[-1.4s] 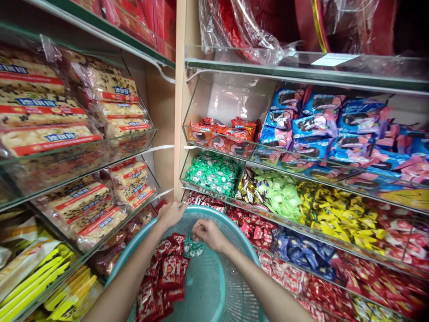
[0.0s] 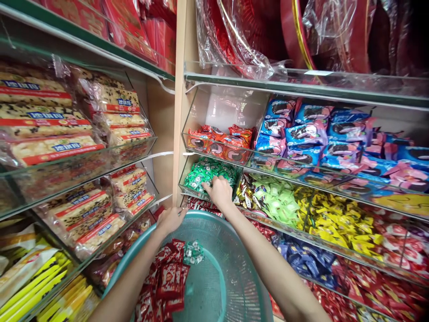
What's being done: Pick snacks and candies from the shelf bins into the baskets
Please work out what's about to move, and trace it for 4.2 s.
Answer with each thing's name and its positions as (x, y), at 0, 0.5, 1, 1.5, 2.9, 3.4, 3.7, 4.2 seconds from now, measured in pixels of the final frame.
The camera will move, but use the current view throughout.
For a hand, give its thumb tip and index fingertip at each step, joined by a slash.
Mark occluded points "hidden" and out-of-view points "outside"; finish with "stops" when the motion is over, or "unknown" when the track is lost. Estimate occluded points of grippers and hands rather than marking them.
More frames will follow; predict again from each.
green wrapped candy: hidden (208, 183) (194, 245) (192, 248) hidden hidden hidden hidden
green wrapped candy: hidden hidden hidden hidden (202, 191) (197, 245) (194, 245) hidden
right hand: (204, 182)/(212, 184) (206, 182)/(211, 185) (193, 251)/(196, 244) (190, 255)/(196, 247) (200, 196)/(203, 193) (197, 248)/(197, 243) (193, 247)/(195, 241) (192, 231)/(192, 227)

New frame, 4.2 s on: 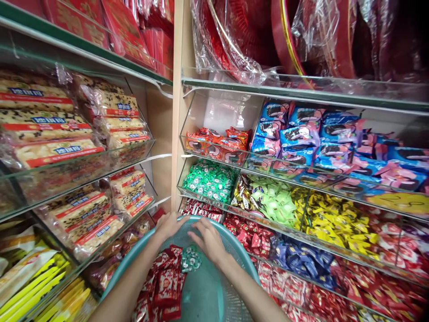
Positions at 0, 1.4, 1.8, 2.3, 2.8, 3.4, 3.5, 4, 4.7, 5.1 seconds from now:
green wrapped candy: hidden (209, 186) (189, 243) (188, 244) hidden hidden hidden hidden hidden hidden
green wrapped candy: hidden hidden hidden hidden hidden hidden hidden (199, 179) (190, 245) (189, 245)
right hand: (190, 233)/(191, 228) (207, 187)/(212, 188) (189, 243)/(192, 237) (186, 249)/(190, 241) (205, 184)/(205, 185) (193, 181)/(199, 178) (194, 181)/(199, 178) (200, 177)/(200, 180) (190, 240)/(194, 244) (191, 240)/(194, 245)

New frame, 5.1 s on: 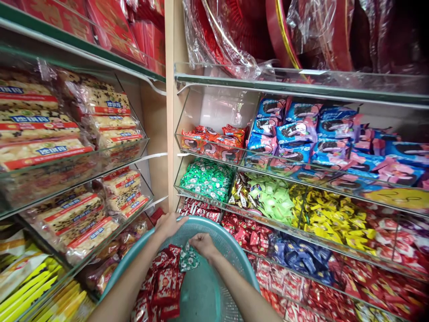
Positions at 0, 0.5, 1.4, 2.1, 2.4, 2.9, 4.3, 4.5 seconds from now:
green wrapped candy: hidden hidden (199, 187) (186, 236) (186, 254) (184, 249) hidden hidden
right hand: (189, 240)/(192, 244) (191, 211)/(188, 212) (201, 185)/(201, 188) (188, 232)/(189, 236) (187, 256)/(187, 258) (185, 244)/(186, 247) (194, 189)/(191, 189) (193, 189)/(189, 188)

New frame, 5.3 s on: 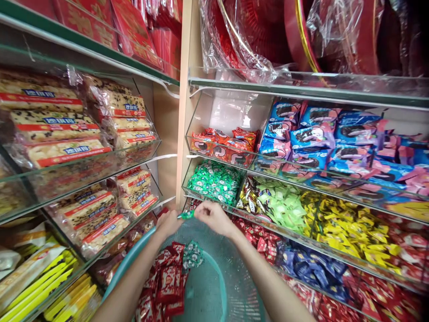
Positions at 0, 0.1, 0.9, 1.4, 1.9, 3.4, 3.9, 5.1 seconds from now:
green wrapped candy: (188, 215) (188, 231) hidden hidden hidden hidden hidden hidden
right hand: (196, 214)/(196, 216) (196, 230)/(195, 232) (194, 251)/(194, 251) (190, 249)/(192, 248) (224, 182)/(222, 184) (200, 242)/(200, 243) (200, 250)/(200, 250) (220, 185)/(219, 185)

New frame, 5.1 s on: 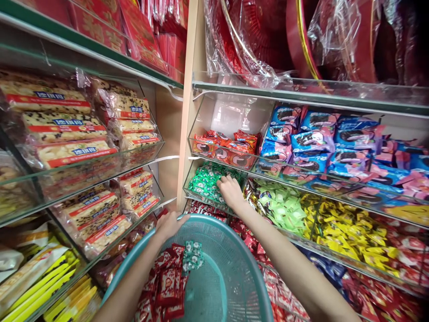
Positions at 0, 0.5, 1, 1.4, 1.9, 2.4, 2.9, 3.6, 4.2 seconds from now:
green wrapped candy: hidden (219, 186) (205, 217) (192, 244) hidden hidden hidden hidden hidden
green wrapped candy: hidden hidden hidden hidden hidden hidden hidden (214, 184) (207, 195)
right hand: (221, 186)/(220, 187) (221, 187)/(221, 189) (205, 216)/(208, 217) (193, 242)/(196, 242) (192, 254)/(192, 248) (184, 259)/(184, 251) (184, 240)/(182, 234) (213, 185)/(216, 183) (211, 192)/(210, 196)

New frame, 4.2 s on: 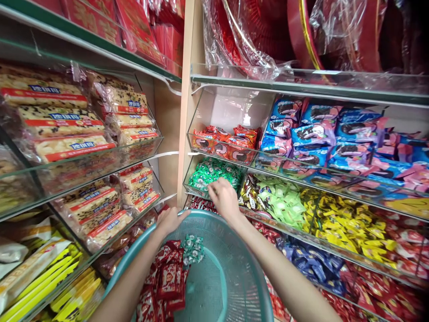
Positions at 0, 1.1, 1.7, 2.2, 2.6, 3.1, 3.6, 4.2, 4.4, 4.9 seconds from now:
green wrapped candy: hidden hidden hidden hidden hidden (223, 189) (223, 189) (195, 251) (195, 253) hidden
right hand: (210, 187)/(210, 191) (195, 224)/(198, 231) (219, 191)/(215, 192) (221, 192)/(220, 196) (225, 191)/(223, 192) (225, 192)/(227, 195) (225, 188)/(226, 191) (197, 248)/(199, 250) (197, 249)/(200, 252) (203, 223)/(204, 228)

